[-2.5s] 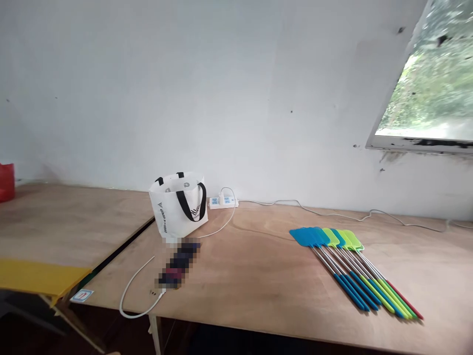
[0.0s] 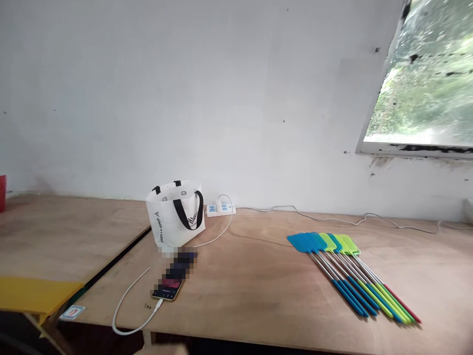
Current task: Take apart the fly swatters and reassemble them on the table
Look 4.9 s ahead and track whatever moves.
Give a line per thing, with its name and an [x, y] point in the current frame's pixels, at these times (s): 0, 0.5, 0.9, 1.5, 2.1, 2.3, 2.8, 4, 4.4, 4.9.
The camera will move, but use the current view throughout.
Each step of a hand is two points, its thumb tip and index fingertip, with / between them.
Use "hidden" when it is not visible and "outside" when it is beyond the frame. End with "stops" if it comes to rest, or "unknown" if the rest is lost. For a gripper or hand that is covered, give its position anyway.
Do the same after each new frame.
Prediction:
blue swatter heads: [305, 242] [305, 243] [314, 239] [230, 289] [233, 317] [220, 322] [213, 315] [121, 311] [235, 247] [226, 229]
blue-grip metal swatter handles: [342, 283] [341, 281] [342, 287] [293, 293] [283, 284] [285, 276] [293, 276] [353, 270] [313, 265] [297, 264]

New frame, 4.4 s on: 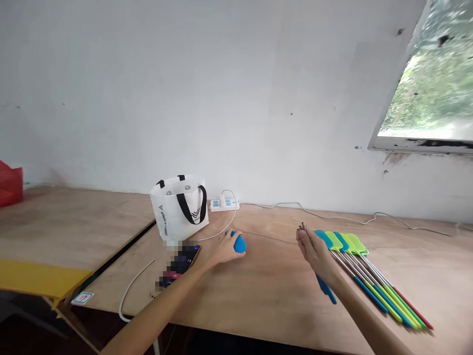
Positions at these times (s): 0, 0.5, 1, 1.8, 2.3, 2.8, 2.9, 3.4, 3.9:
blue swatter heads: [237, 243] [229, 224] [232, 229] stops
blue-grip metal swatter handles: [318, 264] [300, 261] [292, 260] [307, 265] stops
white charging cable: [136, 276] [136, 276] [136, 276] [167, 254] [161, 257] [175, 251] [164, 259] [155, 264] [152, 262]
left hand: [244, 256]/[242, 235] [240, 233]/[233, 220] [245, 239]/[242, 225] [208, 241]/[207, 237] [228, 224]/[227, 226] [183, 249]/[180, 245] [166, 260]/[163, 257] [167, 263]/[154, 269] [176, 245]/[172, 253]
right hand: [300, 234]/[298, 244] [285, 239]/[284, 250] [277, 245]/[278, 255] [283, 250]/[279, 250] [283, 247]/[283, 247] [273, 250]/[270, 250] [249, 265]/[245, 264] [202, 281]/[205, 266] [189, 258]/[195, 256]

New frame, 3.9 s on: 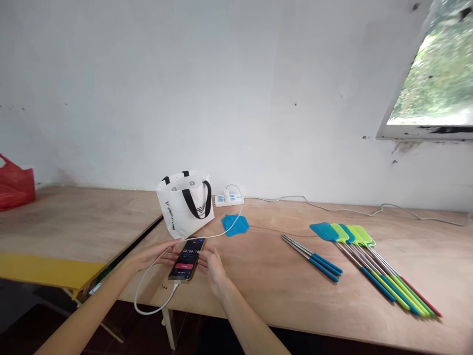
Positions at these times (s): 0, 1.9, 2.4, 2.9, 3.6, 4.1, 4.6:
black smartphone: [188, 259] [257, 238] [259, 259] [262, 261] [262, 261] [244, 282] [246, 278]
white charging cable: [161, 255] hidden hidden [191, 296] [199, 253] [140, 232] [184, 219]
right hand: [197, 251]/[202, 249] [267, 230]/[253, 231] [267, 248]/[252, 250] [270, 250]/[257, 251] [267, 251]/[255, 253] [250, 262]/[233, 266] [254, 261]/[239, 263]

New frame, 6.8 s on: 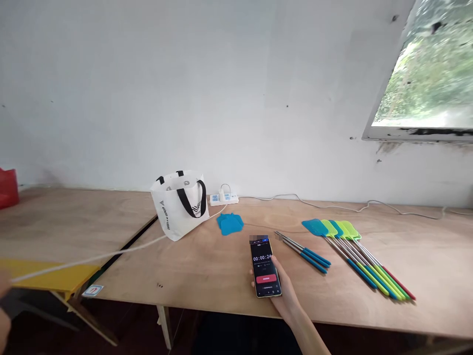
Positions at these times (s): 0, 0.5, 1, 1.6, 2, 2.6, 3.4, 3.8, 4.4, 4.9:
black smartphone: [265, 266] [258, 256] [254, 245] [251, 245] [246, 249] [233, 257] [200, 255] [188, 255] [182, 252] [182, 252]
white charging cable: [230, 259] [204, 256] [191, 289] [194, 283] [196, 282] [189, 286] [169, 232] [160, 263] [156, 262] [150, 262]
right hand: [271, 256]/[261, 255] [271, 248]/[256, 242] [267, 242]/[255, 233] [261, 243]/[255, 232] [262, 244]/[239, 240] [247, 249]/[229, 248] unknown

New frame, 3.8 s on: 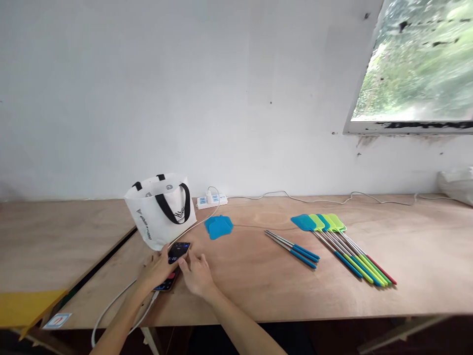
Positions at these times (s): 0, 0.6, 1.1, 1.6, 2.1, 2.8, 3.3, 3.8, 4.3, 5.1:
blue and green swatter heads: [308, 222] [308, 222] [312, 221] [258, 236] [223, 319] [221, 334] [220, 250] [220, 225] stops
blue and green metal swatter handles: [341, 254] [341, 254] [342, 255] [314, 249] [284, 286] [290, 292] [338, 234] [258, 224] [254, 227] [246, 231]
white charging cable: [139, 279] [133, 279] [119, 284] stops
left hand: [179, 255]/[169, 246] [176, 255]/[170, 241] [227, 271]/[226, 256] [212, 262]/[231, 260] [205, 305]/[239, 273] [201, 347]/[236, 296] unknown
right hand: [180, 260]/[182, 252] [312, 243]/[309, 234] [331, 242]/[328, 238] [298, 247]/[288, 247] [260, 317]/[256, 293] [264, 309]/[271, 309] [314, 230]/[318, 234] [268, 209]/[266, 218] [255, 228]/[254, 235] [244, 241]/[240, 244]

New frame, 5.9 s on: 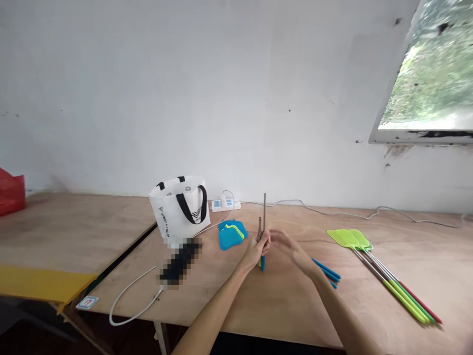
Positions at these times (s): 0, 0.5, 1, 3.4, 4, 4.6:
blue and green metal swatter handles: [262, 243] [268, 241] [266, 242] [285, 251] stops
green and red fly swatters: [370, 260] [370, 260] [370, 260] [255, 279] [258, 284] [255, 295]
left hand: [268, 230]/[268, 243] [272, 237]/[272, 250] [270, 244]/[270, 259] [216, 275]/[252, 247] [225, 276]/[246, 246] [213, 310]/[244, 259]
right hand: [273, 243]/[265, 231] [276, 209]/[272, 218] [269, 234]/[262, 232] [264, 279]/[263, 278] [267, 278]/[265, 283] [262, 284]/[261, 289]

